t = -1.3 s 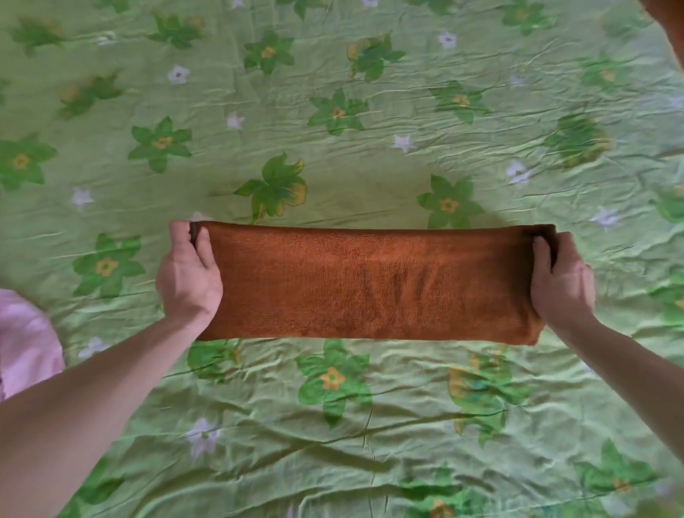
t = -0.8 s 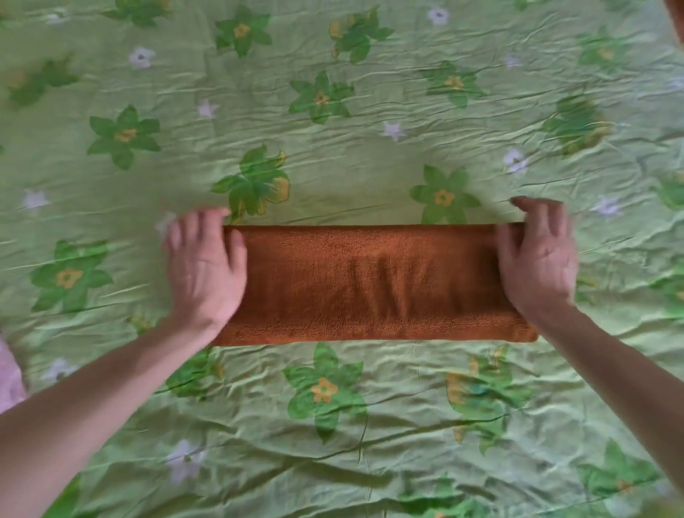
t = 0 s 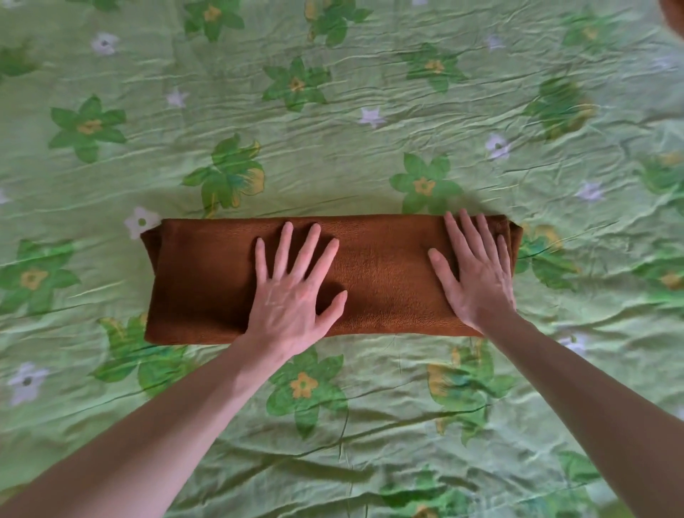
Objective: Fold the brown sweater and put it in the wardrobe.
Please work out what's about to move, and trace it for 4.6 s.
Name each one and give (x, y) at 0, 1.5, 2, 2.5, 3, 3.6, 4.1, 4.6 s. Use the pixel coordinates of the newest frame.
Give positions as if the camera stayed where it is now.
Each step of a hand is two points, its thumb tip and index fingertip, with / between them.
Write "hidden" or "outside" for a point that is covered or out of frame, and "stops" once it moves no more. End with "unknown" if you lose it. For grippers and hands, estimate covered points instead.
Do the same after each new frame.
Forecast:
brown sweater: (340, 278) (253, 277) (232, 282) (236, 283) (245, 284) (171, 475) hidden hidden
left hand: (342, 291)/(331, 242) (238, 270)/(244, 256) (191, 273)/(136, 245) (202, 274)/(181, 236) (197, 266)/(182, 286) outside unknown
right hand: (435, 249)/(452, 213) (334, 267)/(323, 227) (229, 295)/(239, 249) (267, 279)/(278, 235) (286, 264)/(330, 250) unknown

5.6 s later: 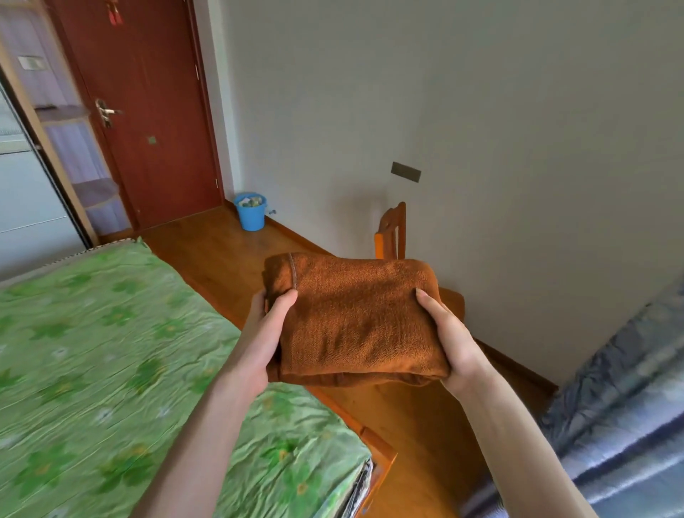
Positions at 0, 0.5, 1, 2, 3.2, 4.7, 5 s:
brown sweater: (357, 318) (387, 248) (402, 201) (308, 149) (212, 118) (41, 104) (19, 104)
left hand: (295, 286)/(287, 281) (343, 222)/(329, 225) (373, 183)/(350, 191) (288, 137)/(277, 142) (195, 108)/(183, 114) (22, 94)/(11, 101) (3, 98)/outside
right hand: (413, 289)/(411, 297) (427, 223)/(423, 236) (427, 175)/(425, 187) (320, 133)/(315, 140) (221, 105)/(219, 114) (47, 97)/(39, 103) (21, 93)/(10, 101)

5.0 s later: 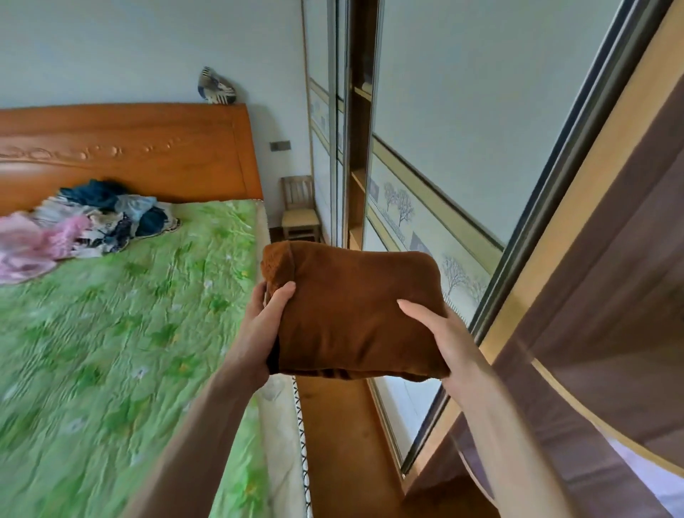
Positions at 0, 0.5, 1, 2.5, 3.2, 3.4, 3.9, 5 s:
brown sweater: (355, 311) (304, 232) (285, 176) (310, 114) (324, 90) (323, 80) (340, 44) (392, 34)
left hand: (294, 281)/(287, 275) (256, 219)/(249, 223) (245, 163)/(238, 171) (288, 103)/(286, 109) (311, 77)/(315, 83) (309, 66)/(315, 75) (329, 33)/(338, 43) (386, 19)/(392, 30)
right hand: (398, 302)/(408, 293) (334, 213)/(343, 212) (307, 158)/(314, 161) (324, 102)/(334, 110) (336, 79)/(350, 92) (337, 71)/(347, 81) (354, 29)/(360, 36) (396, 12)/(417, 32)

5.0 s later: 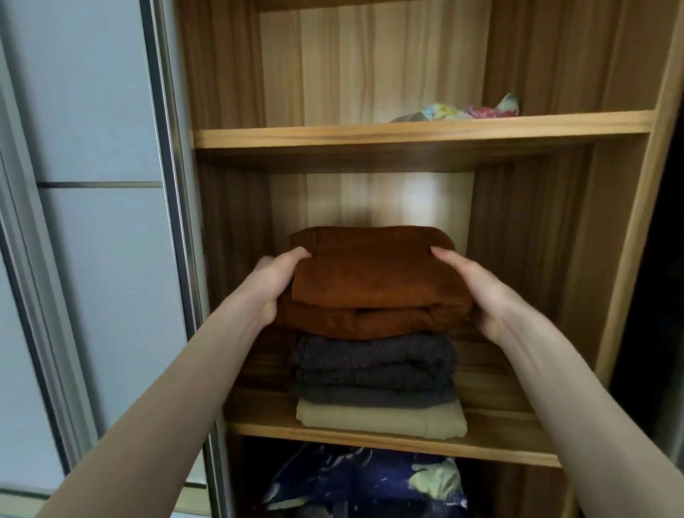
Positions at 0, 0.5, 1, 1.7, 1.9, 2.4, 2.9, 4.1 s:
brown sweater: (376, 281) (371, 289) (372, 291) (359, 293) (359, 293) (359, 293) (359, 293) hidden
white sliding wardrobe door: (115, 267) (115, 267) (115, 267) (115, 267) (123, 295) (125, 299) (168, 305) (330, 329)
left hand: (314, 249)/(301, 262) (354, 260)/(346, 249) (352, 268)/(346, 260) (170, 307)/(159, 267) (157, 305)/(126, 260) (177, 312)/(150, 265) (193, 331)/(187, 286) (365, 336)/(353, 289)
right hand: (425, 243)/(426, 266) (404, 269)/(406, 249) (409, 272)/(414, 257) (244, 321)/(260, 260) (196, 317)/(214, 256) (179, 310)/(175, 256) (260, 315)/(255, 260) (432, 349)/(458, 288)

